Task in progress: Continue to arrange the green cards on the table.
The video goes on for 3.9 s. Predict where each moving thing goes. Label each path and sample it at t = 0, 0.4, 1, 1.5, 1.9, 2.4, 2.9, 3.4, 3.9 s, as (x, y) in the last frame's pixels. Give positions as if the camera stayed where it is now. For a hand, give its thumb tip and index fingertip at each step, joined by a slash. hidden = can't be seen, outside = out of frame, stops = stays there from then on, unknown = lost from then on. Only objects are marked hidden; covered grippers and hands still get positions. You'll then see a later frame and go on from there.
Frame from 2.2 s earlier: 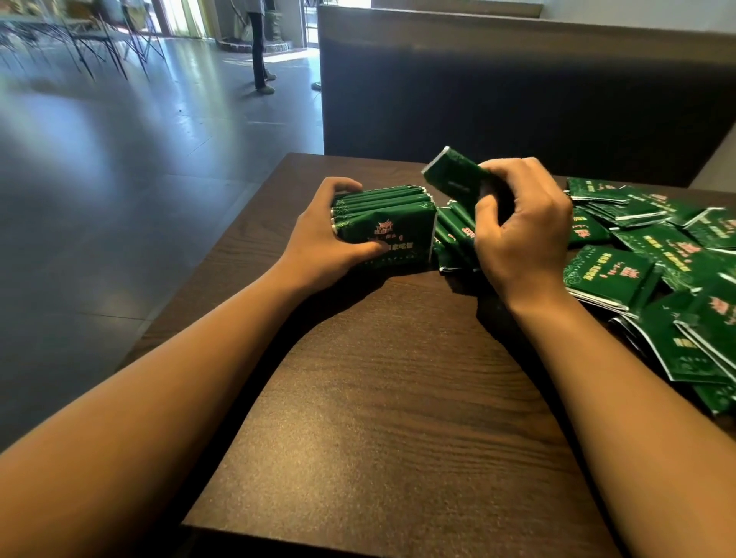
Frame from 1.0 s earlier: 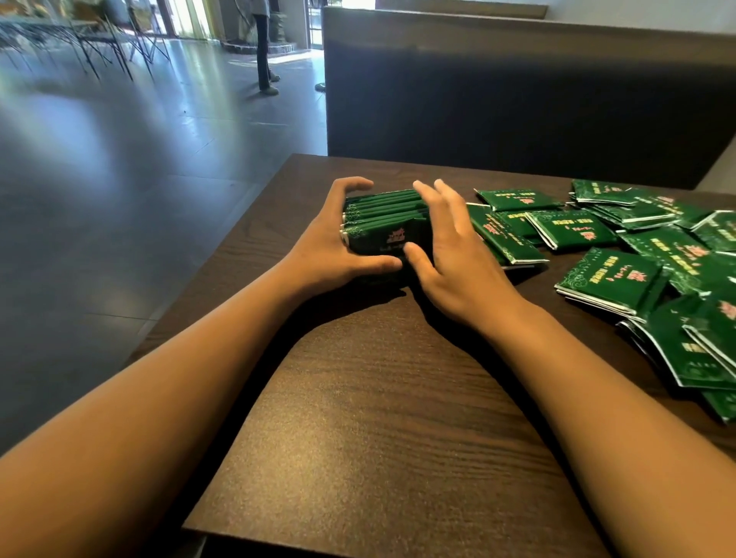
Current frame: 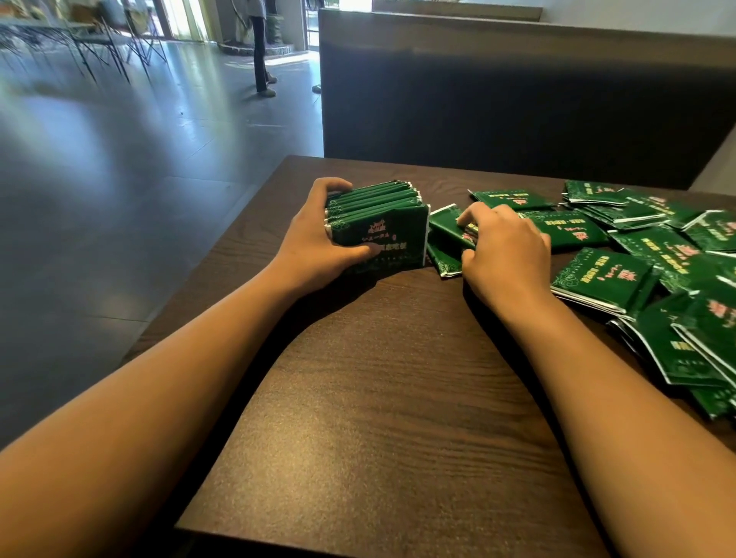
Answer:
stack of green packets: (378, 223) (380, 224) (376, 223) (367, 212) (373, 213) (381, 221) stops
green packet: (460, 228) (458, 232) (460, 188) (405, 231) (402, 236) (388, 241) (382, 247) (378, 240) (379, 241)
green packet: hidden hidden hidden hidden hidden (499, 245) (499, 245) (499, 245) (452, 236)
left hand: (373, 250)/(352, 191) (375, 250)/(353, 192) (373, 249)/(350, 191) (375, 254)/(353, 188) (386, 264)/(355, 179) (373, 254)/(348, 178) (380, 269)/(355, 179) (365, 253)/(339, 176) (370, 255)/(344, 178)
right hand: (470, 249)/(463, 224) (483, 239)/(467, 211) (491, 202)/(487, 180) (441, 231)/(427, 196) (429, 239)/(418, 206) (424, 247)/(430, 184) (401, 261)/(419, 176) (444, 244)/(471, 204) (464, 251)/(459, 225)

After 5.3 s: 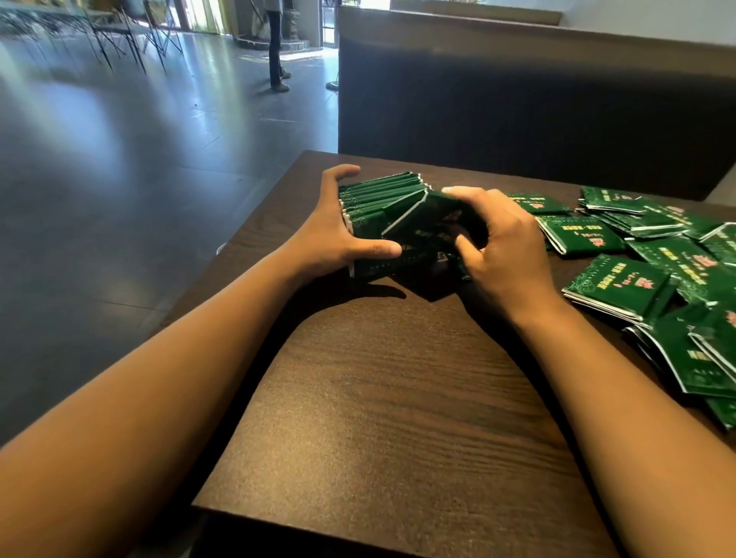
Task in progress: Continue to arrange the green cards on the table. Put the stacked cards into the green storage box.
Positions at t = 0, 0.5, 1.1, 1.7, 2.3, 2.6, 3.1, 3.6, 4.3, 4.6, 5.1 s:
stack of green packets: (379, 211) (385, 213) (398, 224) (413, 237) (418, 236) (417, 238) (417, 239) (411, 238) outside outside outside
green packet: (428, 224) (431, 240) (406, 241) (418, 261) (424, 260) (422, 265) (420, 258) (410, 258) outside hidden outside
left hand: (400, 251)/(362, 174) (395, 259)/(365, 176) (380, 254)/(367, 175) (396, 284)/(378, 173) (399, 284)/(382, 172) (406, 273)/(376, 165) (393, 279)/(385, 196) (383, 279)/(376, 201) outside outside outside
right hand: (461, 234)/(448, 191) (464, 236)/(449, 208) (413, 242)/(464, 174) (408, 294)/(464, 183) (419, 298)/(471, 181) (417, 295)/(474, 172) (420, 285)/(475, 168) (417, 283)/(458, 190) outside outside outside

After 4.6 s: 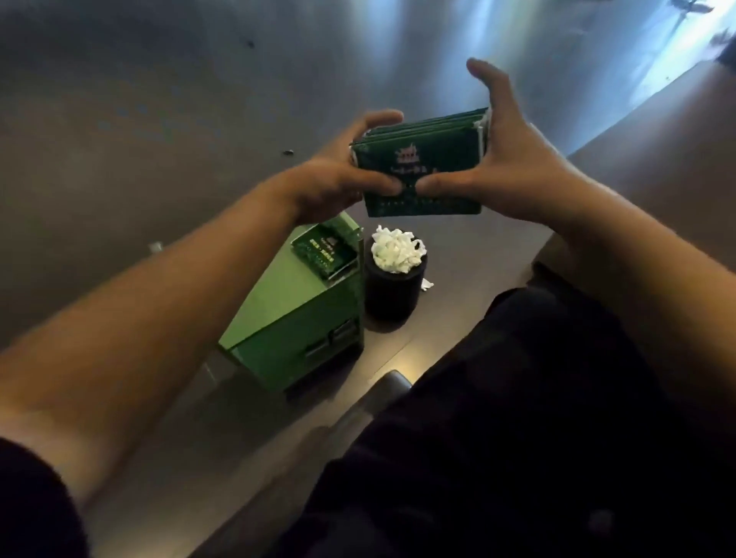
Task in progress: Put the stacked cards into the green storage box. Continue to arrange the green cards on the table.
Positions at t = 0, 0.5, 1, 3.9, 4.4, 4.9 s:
stack of green packets: (421, 164) (362, 300) (326, 372) hidden hidden hidden
green packet: (421, 171) (362, 300) (324, 365) hidden hidden hidden
left hand: (394, 196)/(400, 132) (344, 323)/(358, 299) (308, 364)/(324, 374) (377, 237)/(382, 244) (596, 67)/(609, 77) outside
right hand: (418, 191)/(465, 71) (363, 303)/(362, 257) (323, 361)/(339, 357) (389, 239)/(386, 248) (629, 62)/(627, 81) outside

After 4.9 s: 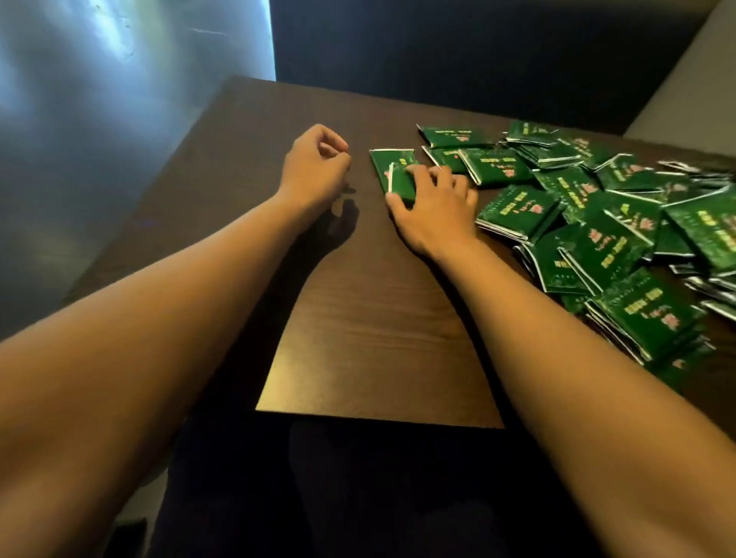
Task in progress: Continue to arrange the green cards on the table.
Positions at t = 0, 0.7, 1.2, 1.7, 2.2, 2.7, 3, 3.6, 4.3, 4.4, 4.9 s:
green packet: (409, 182) (390, 158) (352, 143) (326, 156) (328, 153) (339, 155) (342, 180) (355, 168) (345, 156) (343, 153) (357, 162)
green packet: (390, 162) (390, 162) (390, 162) (393, 178) (404, 176) (393, 173) (387, 176) (357, 170) (346, 159) (345, 156) (358, 166)
green packet: (496, 166) (496, 166) (496, 166) (496, 166) (496, 166) (496, 166) (496, 166) (496, 166) (452, 175) (428, 182) (434, 187)
green packet: (517, 211) (517, 211) (517, 211) (517, 211) (517, 211) (517, 211) (517, 211) (517, 211) (516, 212) (496, 208) (480, 213)
green packet: hidden hidden hidden hidden hidden hidden hidden (446, 161) (421, 155) (409, 155) (423, 166)
green packet: (455, 137) (455, 137) (455, 137) (455, 137) (455, 137) (455, 137) (455, 137) (455, 137) (455, 137) (426, 131) (409, 135)
left hand: (339, 160)/(344, 152) (380, 175)/(386, 146) (337, 141)/(329, 123) (321, 143)/(309, 122) (315, 150)/(304, 120) (312, 136)/(318, 132) (354, 142)/(359, 151) (341, 167)/(336, 141) (332, 158)/(327, 137) (329, 156)/(324, 135) (345, 163)/(337, 144)
right hand: (388, 195)/(412, 172) (410, 167)/(408, 142) (398, 157)/(415, 113) (396, 195)/(411, 175) (418, 192)/(420, 170) (424, 158)/(424, 165) (410, 163)/(419, 160) (438, 186)/(470, 152) (422, 195)/(439, 175) (409, 198)/(418, 175) (423, 192)/(457, 178)

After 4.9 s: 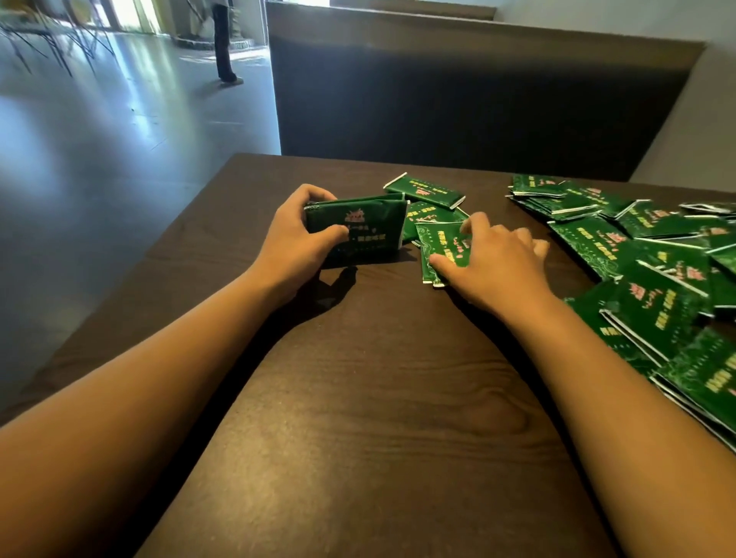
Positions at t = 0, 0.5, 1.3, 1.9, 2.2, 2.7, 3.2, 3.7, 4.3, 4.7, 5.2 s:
green packet: (355, 229) (356, 231) (378, 230) (370, 232) (371, 232) (371, 232) (369, 233) (356, 227) (381, 230) (369, 230) (369, 232)
green packet: (444, 249) (464, 227) (373, 251) (363, 244) (365, 247) (364, 247) (364, 248) hidden hidden hidden hidden
green packet: (510, 283) (488, 299) (488, 299) (460, 262) (446, 267) (444, 260) (451, 237) (364, 250) (366, 249) (350, 248) (357, 250)
left hand: (343, 230)/(334, 210) (336, 229)/(334, 209) (377, 248)/(368, 220) (354, 241)/(346, 209) (354, 241)/(348, 210) (354, 238)/(346, 208) (351, 236)/(346, 207) (341, 222)/(353, 212) (377, 253)/(364, 208) (363, 242)/(346, 196) (365, 244)/(348, 200)
right hand: (431, 254)/(468, 237) (471, 237)/(491, 167) (397, 265)/(395, 201) (444, 260)/(473, 225) (434, 271)/(456, 231) (433, 279)/(459, 201) (458, 234)/(481, 187) (415, 247)/(402, 216) (397, 262)/(393, 200) (429, 248)/(451, 227) (423, 274)/(441, 226)

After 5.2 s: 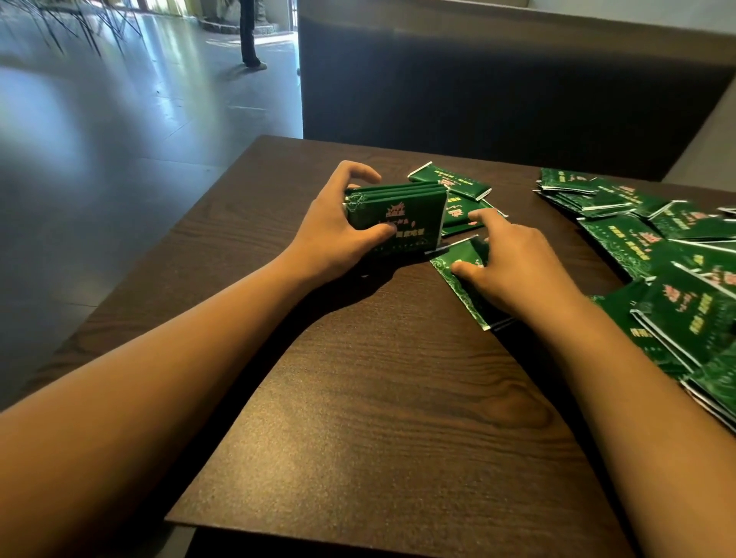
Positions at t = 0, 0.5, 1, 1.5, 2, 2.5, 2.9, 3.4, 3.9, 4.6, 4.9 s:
green packet: (396, 216) (394, 214) (389, 213) (396, 212) (415, 216) (379, 192) (357, 182) (356, 185) (359, 191) (368, 208) (376, 209)
green packet: (473, 282) (479, 249) (480, 224) (428, 234) (411, 227) (370, 193) (345, 179) (346, 183) (357, 192) (368, 208) (372, 214)
green packet: (465, 209) (465, 209) (465, 209) (465, 209) (465, 209) (465, 209) (465, 209) (439, 222) (459, 226) (481, 194) (451, 192)
left hand: (391, 228)/(376, 182) (391, 226)/(375, 181) (388, 223)/(372, 180) (404, 233)/(395, 182) (399, 250)/(393, 177) (379, 205)/(346, 160) (362, 193)/(323, 154) (360, 196)/(324, 158) (363, 200)/(329, 163) (372, 215)/(345, 173) (384, 224)/(361, 177)
right hand: (448, 263)/(468, 214) (498, 241)/(496, 196) (510, 184)/(497, 181) (453, 227)/(439, 200) (439, 236)/(450, 168) (449, 240)/(451, 172) (409, 259)/(406, 218) (411, 246)/(441, 245) (440, 255)/(485, 188) (438, 221)/(504, 185) (411, 223)/(474, 163)

